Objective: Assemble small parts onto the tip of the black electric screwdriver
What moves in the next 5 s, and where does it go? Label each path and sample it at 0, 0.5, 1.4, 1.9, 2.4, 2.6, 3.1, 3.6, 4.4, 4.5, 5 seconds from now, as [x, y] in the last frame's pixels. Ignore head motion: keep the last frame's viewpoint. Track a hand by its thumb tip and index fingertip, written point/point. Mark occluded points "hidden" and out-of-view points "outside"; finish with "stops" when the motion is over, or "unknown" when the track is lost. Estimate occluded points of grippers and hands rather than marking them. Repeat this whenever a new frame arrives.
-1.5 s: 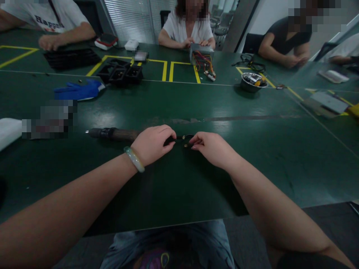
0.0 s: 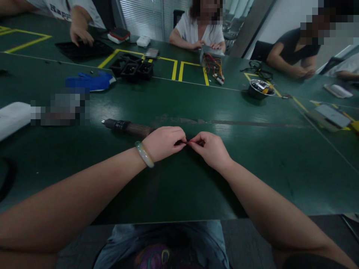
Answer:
black electric screwdriver with cord: [142, 131] [143, 130] [147, 131] [245, 132] [273, 136] [322, 143] [303, 138] [242, 133] [151, 127] stops
left hand: [186, 144]/[185, 142] [185, 145]/[186, 143] [187, 188]/[179, 185] [187, 185]/[178, 182] [188, 186]/[178, 182] [188, 186]/[178, 182] [187, 186]/[178, 183] [189, 185]/[178, 182] [187, 187]/[178, 182] [189, 183]/[182, 179] [184, 138]/[189, 120]
right hand: [191, 143]/[192, 143] [192, 142]/[192, 142] [196, 138]/[194, 137] [282, 149]/[280, 148] unknown

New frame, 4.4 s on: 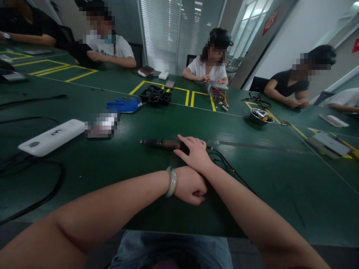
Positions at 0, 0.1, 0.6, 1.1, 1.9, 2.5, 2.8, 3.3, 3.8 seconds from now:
black electric screwdriver with cord: [174, 145] [174, 145] [172, 144] [174, 148] [170, 149] stops
left hand: [201, 200]/[193, 195] [203, 196]/[196, 192] [198, 156]/[202, 141] [199, 159]/[202, 149] [199, 158]/[198, 153] [198, 158]/[199, 155] [198, 158]/[199, 155] [199, 158]/[198, 156] [199, 159]/[197, 159]
right hand: [178, 150]/[180, 136] [189, 146]/[191, 130] [218, 165]/[219, 165] [233, 144]/[234, 144] [206, 163]/[210, 163] [203, 161]/[206, 161] [203, 159]/[205, 161] stops

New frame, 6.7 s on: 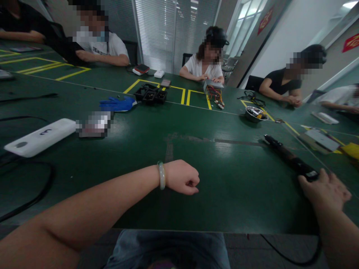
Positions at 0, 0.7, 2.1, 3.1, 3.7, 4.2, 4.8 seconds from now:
black electric screwdriver with cord: [290, 157] [230, 137] [153, 157] [154, 148] stops
left hand: [196, 192]/[187, 187] [196, 191]/[188, 187] [197, 188]/[188, 186] [190, 158]/[191, 155] [189, 159]/[191, 154] [194, 159]/[192, 156] [192, 159]/[191, 155]
right hand: [299, 175]/[323, 168] [235, 142]/[239, 138] [209, 152]/[207, 148] [206, 163]/[207, 163] [213, 143]/[214, 144] [203, 155]/[205, 155] [204, 158]/[203, 159]

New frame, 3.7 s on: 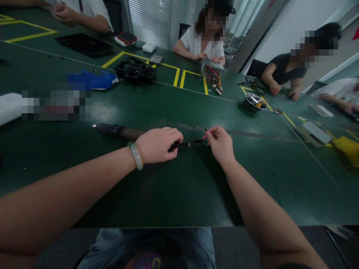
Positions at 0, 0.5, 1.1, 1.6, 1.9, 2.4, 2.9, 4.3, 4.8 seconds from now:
black electric screwdriver with cord: [135, 135] [135, 135] [134, 136] [134, 136] [135, 136] [134, 136] [135, 135] [280, 147] [282, 148]
left hand: [177, 149]/[180, 144] [182, 150]/[180, 146] [180, 150]/[180, 144] [180, 149]/[180, 146] [180, 149]/[180, 146] [181, 150]/[180, 146] [181, 149]/[179, 147] [181, 184]/[172, 179] [181, 184]/[172, 179]
right hand: [206, 132]/[207, 133] [194, 145]/[196, 146] [194, 149]/[193, 150] [195, 152]/[194, 152] [189, 150]/[188, 150] [187, 148]/[188, 149] [187, 147]/[188, 149] [303, 172]/[302, 173] [314, 176]/[314, 169]

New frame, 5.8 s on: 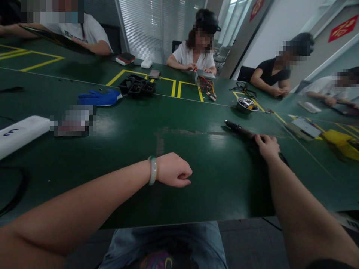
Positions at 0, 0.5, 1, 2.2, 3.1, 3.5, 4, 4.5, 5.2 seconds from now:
black electric screwdriver with cord: [249, 135] [167, 133] [145, 142] stops
left hand: [188, 183]/[179, 179] [188, 184]/[179, 180] [186, 148]/[189, 133] [185, 154]/[184, 150] [187, 154]/[186, 151] stops
right hand: [255, 136]/[258, 137] [178, 134]/[179, 130] [211, 162]/[217, 147] [217, 134]/[215, 140] [196, 152]/[195, 152] [195, 154]/[194, 155] [193, 154]/[192, 153] [194, 151]/[188, 145] [198, 157]/[199, 158]

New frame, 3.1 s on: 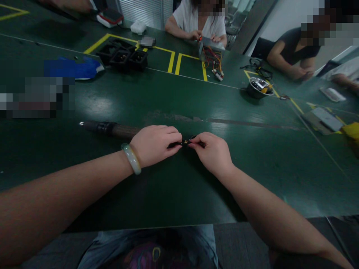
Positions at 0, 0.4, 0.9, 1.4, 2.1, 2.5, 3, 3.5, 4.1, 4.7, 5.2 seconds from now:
right hand: [192, 144]/[192, 144] [192, 146]/[190, 147] [189, 146]/[187, 145] [190, 143]/[184, 134] [195, 150]/[197, 151] [189, 149]/[192, 151] [190, 148]/[192, 152] [189, 145]/[190, 146] stops

